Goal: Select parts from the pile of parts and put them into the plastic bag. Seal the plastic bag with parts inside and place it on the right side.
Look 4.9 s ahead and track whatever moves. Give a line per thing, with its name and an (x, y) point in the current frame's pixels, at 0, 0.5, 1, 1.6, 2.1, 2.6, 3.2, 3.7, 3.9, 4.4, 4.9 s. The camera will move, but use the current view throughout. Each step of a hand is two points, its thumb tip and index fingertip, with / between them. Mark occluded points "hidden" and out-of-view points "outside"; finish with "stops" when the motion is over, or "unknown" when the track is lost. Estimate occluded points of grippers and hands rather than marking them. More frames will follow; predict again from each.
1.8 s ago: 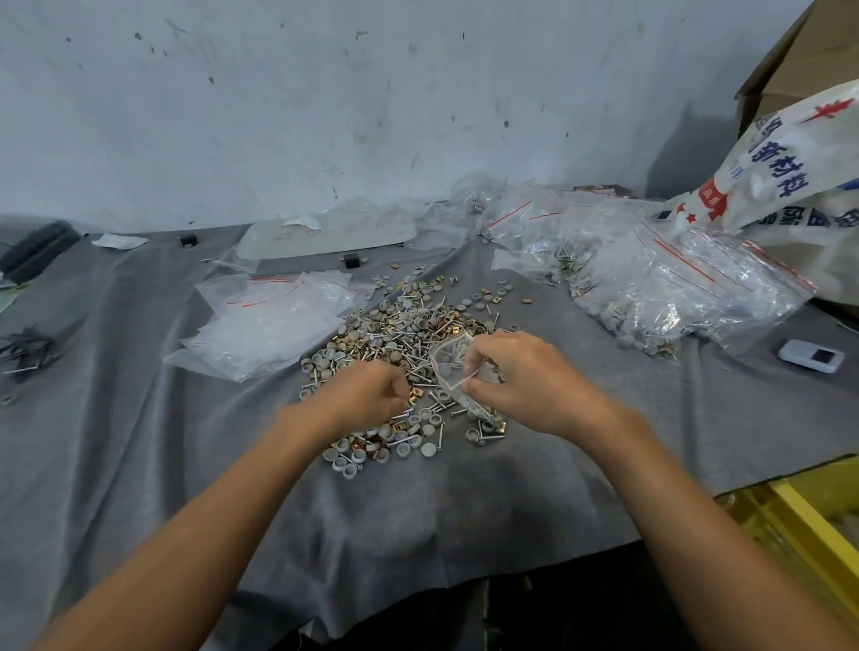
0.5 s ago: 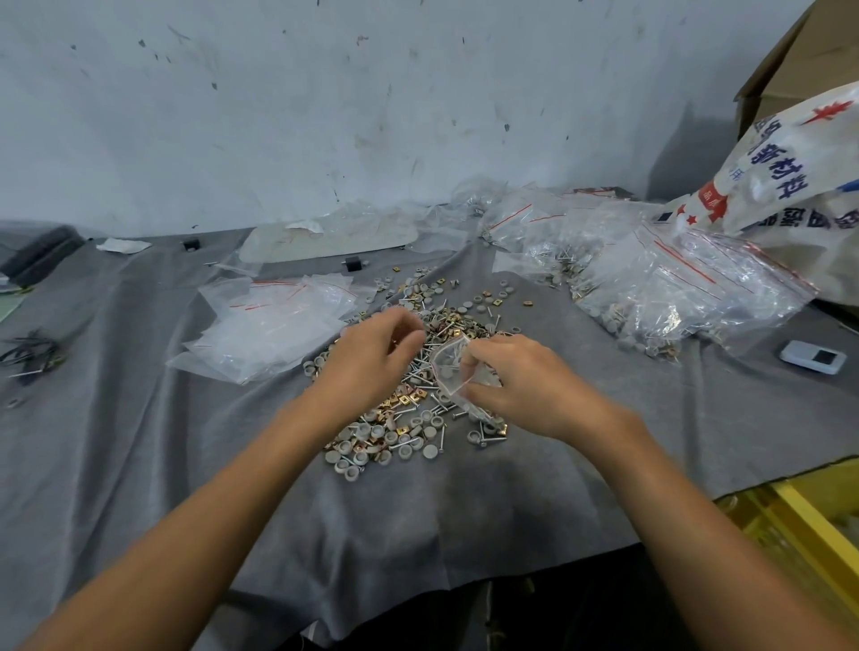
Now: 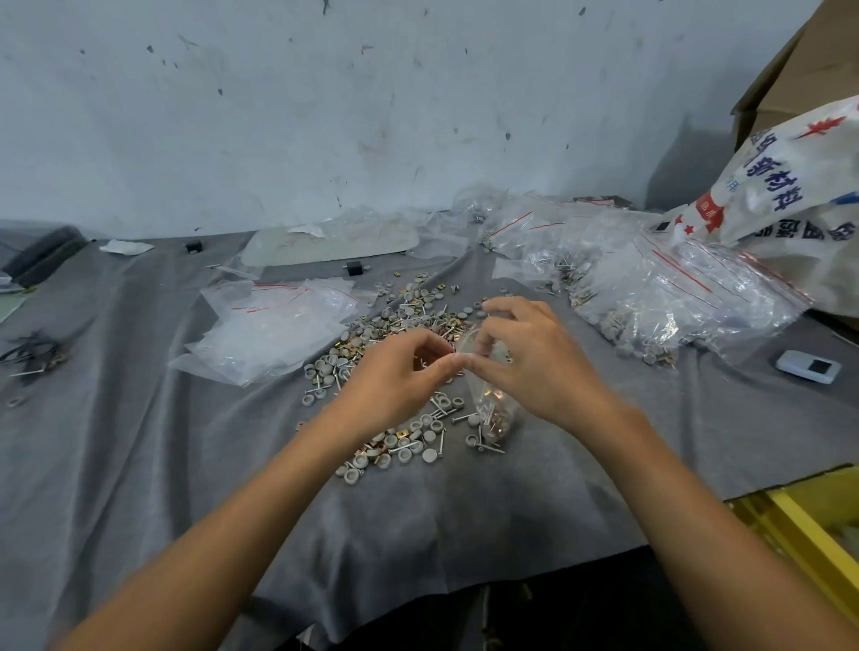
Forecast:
small clear zip bag with parts: (489, 389) (428, 387) (390, 377) (410, 378) (408, 382) (417, 390) (419, 396) (478, 359) (552, 313) hidden hidden
left hand: (466, 357)/(458, 357) (415, 333)/(414, 339) (358, 327)/(362, 339) (366, 338)/(371, 346) (368, 337)/(370, 339) (414, 341)/(412, 335) (416, 343)/(414, 344) (286, 381)/(287, 390) (267, 393)/(268, 414) (271, 384)/(274, 381) (283, 371)/(275, 371)
right hand: (461, 361)/(482, 360) (412, 354)/(443, 348) (418, 360)/(416, 339) (421, 329)/(418, 325) (421, 336)/(429, 336) (415, 344)/(421, 342) (416, 343)/(420, 346) (504, 309)/(506, 315) (577, 269)/(580, 270) (543, 368)/(540, 363) (536, 379)/(532, 381)

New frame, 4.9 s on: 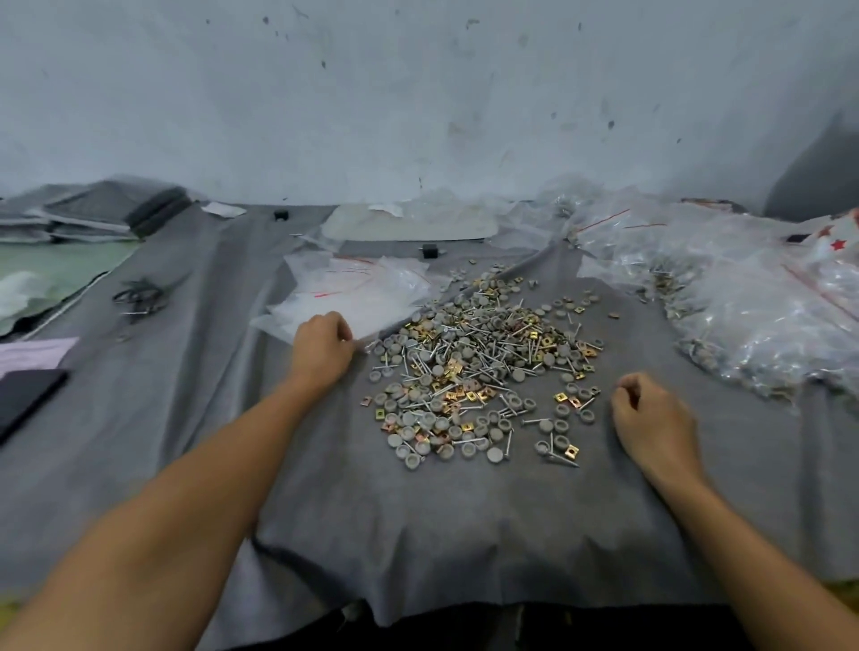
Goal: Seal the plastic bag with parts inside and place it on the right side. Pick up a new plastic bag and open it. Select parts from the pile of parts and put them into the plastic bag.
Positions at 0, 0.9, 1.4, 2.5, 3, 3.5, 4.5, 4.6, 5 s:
small clear zip bag with red stripe: hidden hidden hidden hidden hidden (495, 366) (611, 357) (592, 368) (562, 368)
larger clear zip bag with red stripe: hidden (359, 298) (443, 295) (419, 356) (442, 350) (427, 354) (402, 317) stops
left hand: (354, 343)/(347, 342) (329, 259)/(330, 268) (378, 252)/(392, 255) (434, 352)/(451, 350) (447, 340)/(445, 340) (417, 367)/(423, 363) (437, 391)/(433, 406) (457, 418)/(439, 406) (460, 404)/(443, 380)
right hand: (620, 393)/(616, 394) (612, 394)/(614, 403) (478, 353)/(488, 330) (465, 347)/(458, 352) (447, 377)/(490, 352) (547, 378)/(533, 350) (602, 372)/(615, 348) (585, 395)/(584, 335) (528, 397)/(546, 354)

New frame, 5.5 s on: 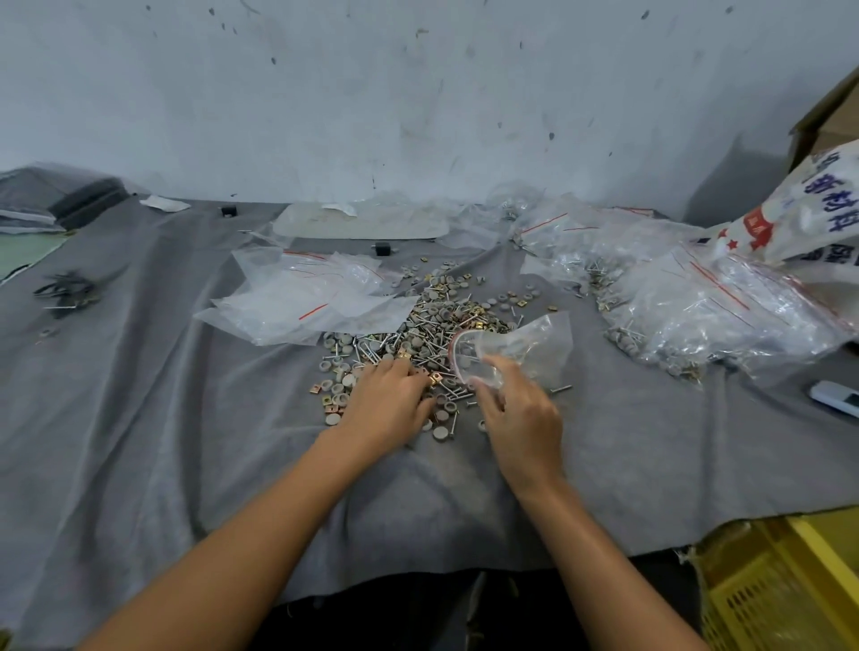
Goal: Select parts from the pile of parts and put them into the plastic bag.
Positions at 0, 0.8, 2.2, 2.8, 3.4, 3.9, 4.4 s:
left hand: (438, 393)/(428, 379) (469, 355)/(467, 345) (431, 412)/(436, 397) (432, 358)/(439, 354) (436, 423)/(428, 421) (445, 351)/(458, 339) (448, 398)/(438, 392)

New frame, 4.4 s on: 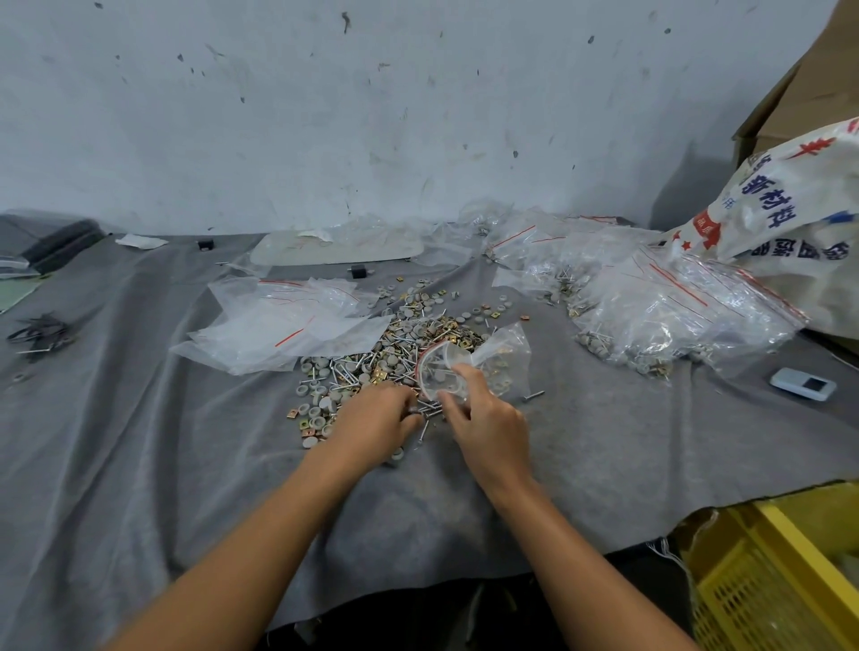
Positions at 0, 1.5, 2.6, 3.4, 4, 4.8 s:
left hand: (424, 412)/(414, 407) (411, 385)/(411, 388) (401, 355)/(405, 359) (404, 365)/(401, 377) (426, 404)/(419, 398) (401, 412)/(391, 394)

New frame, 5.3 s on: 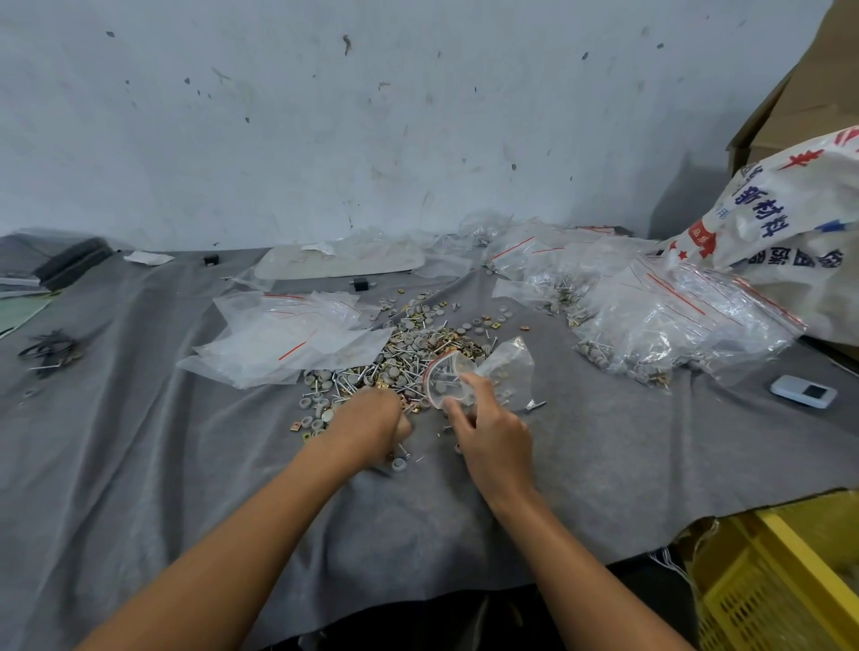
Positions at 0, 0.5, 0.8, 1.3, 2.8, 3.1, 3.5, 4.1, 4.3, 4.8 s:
left hand: (402, 415)/(387, 421) (396, 384)/(387, 401) (422, 386)/(408, 402) (432, 369)/(413, 383) (426, 359)/(433, 361) (390, 409)/(389, 419) (398, 422)/(386, 419) (402, 408)/(390, 406) (391, 388)/(386, 400) (431, 375)/(421, 385)

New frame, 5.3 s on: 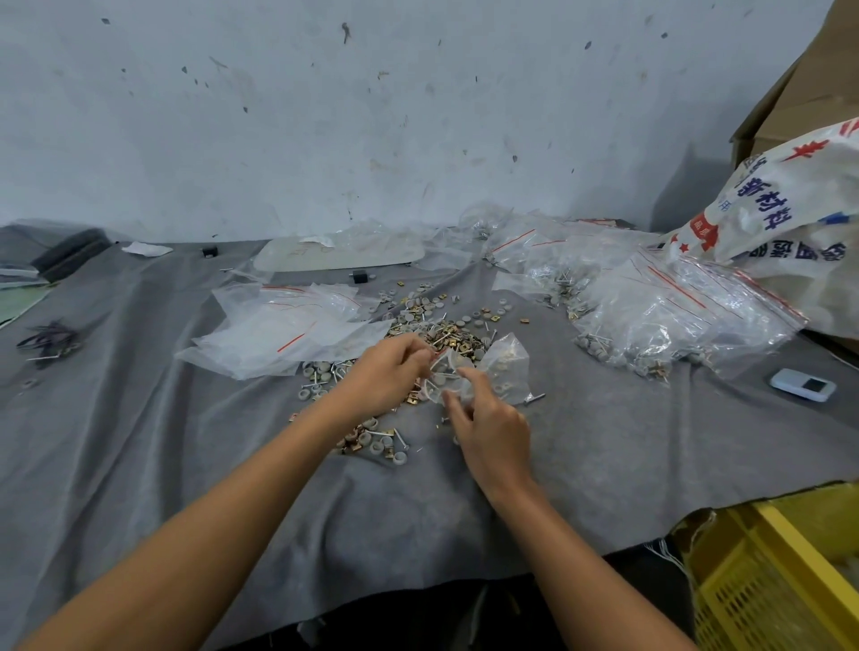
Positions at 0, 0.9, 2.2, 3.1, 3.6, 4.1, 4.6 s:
small clear zip bag with red stripe: (481, 373) (477, 373) (485, 344) (494, 375) (474, 385) (475, 384) (475, 393)
left hand: (427, 351)/(433, 363) (405, 430)/(401, 425) (263, 411)/(266, 411) (274, 399)/(274, 398) (427, 398)/(396, 388) (410, 388)/(396, 388) (396, 407)/(392, 393)
right hand: (445, 391)/(457, 366) (445, 391)/(457, 364) (492, 308)/(494, 306) (491, 358)/(496, 344) (465, 396)/(477, 369) (454, 391)/(463, 366) (445, 397)/(454, 375)

